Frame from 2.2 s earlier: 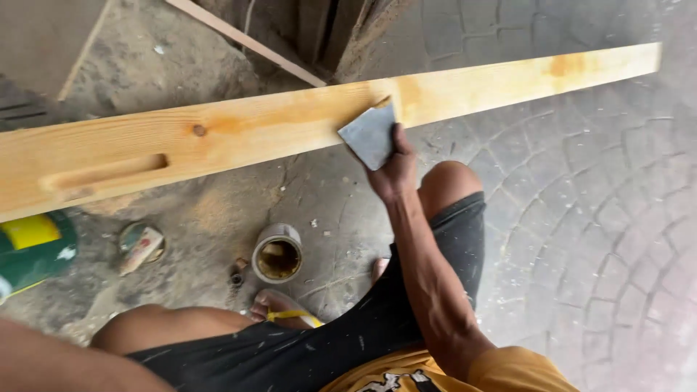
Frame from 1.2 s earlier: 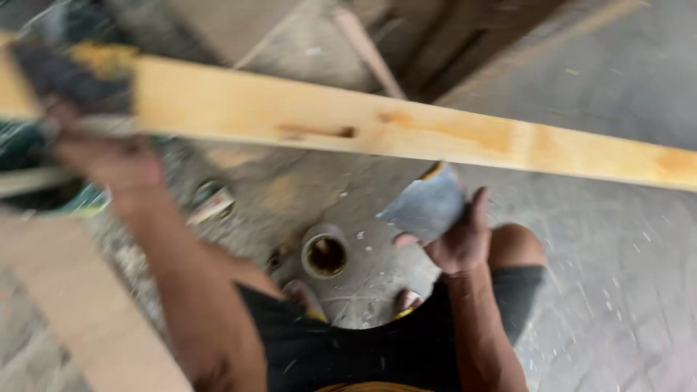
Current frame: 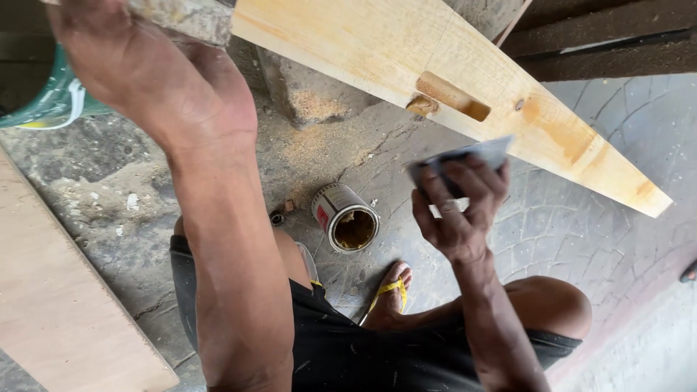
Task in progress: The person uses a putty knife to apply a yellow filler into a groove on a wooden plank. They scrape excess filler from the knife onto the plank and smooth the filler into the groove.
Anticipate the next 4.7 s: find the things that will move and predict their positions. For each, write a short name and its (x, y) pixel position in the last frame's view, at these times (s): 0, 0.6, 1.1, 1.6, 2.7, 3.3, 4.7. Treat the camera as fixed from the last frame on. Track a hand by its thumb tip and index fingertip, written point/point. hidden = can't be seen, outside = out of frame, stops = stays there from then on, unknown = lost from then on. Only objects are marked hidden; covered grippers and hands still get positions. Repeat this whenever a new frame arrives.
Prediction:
small flat metal scraper blade: (462, 166) (472, 105) (470, 112) (460, 161) (519, 160) (453, 177) (471, 91)
wide putty knife with wooden grip: hidden (203, 28) (198, 33) (197, 28) (369, 14) (345, 12) (208, 46)
right hand: (412, 185)/(424, 173) (428, 156)/(426, 119) (431, 156)/(431, 119) (443, 192)/(440, 157) (507, 239)/(492, 166) (454, 217)/(439, 179) (447, 147)/(433, 113)

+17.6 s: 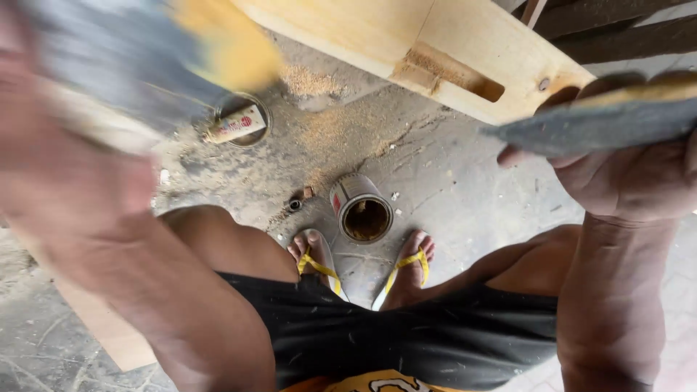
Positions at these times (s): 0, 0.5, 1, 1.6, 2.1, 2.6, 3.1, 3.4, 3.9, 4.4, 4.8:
small flat metal scraper blade: (599, 123) (556, 170) (548, 141) (419, 97) (345, 168) (473, 91) (483, 91) (461, 74) (493, 89) (407, 105) hidden
wide putty knife with wooden grip: hidden (458, 100) (123, 45) (254, 23) (264, 28) (273, 33) (306, 47) (282, 55) (293, 57) (286, 58) (260, 49)
right hand: outside/(657, 69) (605, 200)/(568, 165) (575, 168)/(569, 114) (431, 120)/(422, 90) (374, 178)/(350, 161) (458, 103)/(443, 104) (471, 104)/(453, 96) (465, 83)/(437, 67) (480, 94)/(455, 78) (419, 114)/(407, 84) (405, 107)/(379, 93)

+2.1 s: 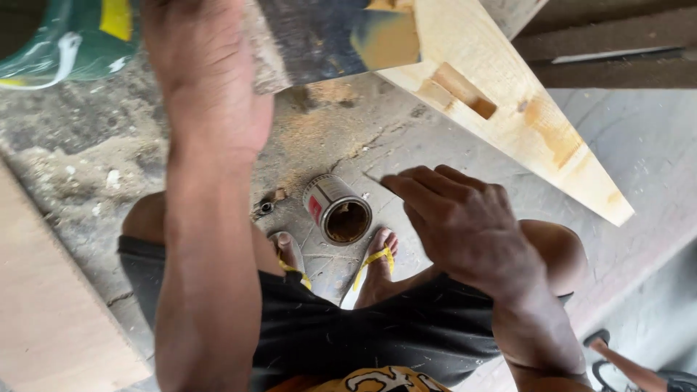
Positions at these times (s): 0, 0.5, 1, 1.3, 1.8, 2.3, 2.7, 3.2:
small flat metal scraper blade: (381, 183) (505, 121) (509, 120) (498, 106) (517, 120) (451, 129) hidden hidden
wide putty knife with wooden grip: (334, 46) (340, 52) (314, 52) (285, 56) (297, 60) (291, 60) (310, 62) (332, 32)
right hand: (411, 193)/(386, 177) (491, 130)/(477, 129) (498, 130)/(481, 121) (502, 114)/(475, 96) (504, 122)/(484, 106) (463, 139)/(451, 110) (453, 132)/(427, 116) (511, 212)/(482, 185)

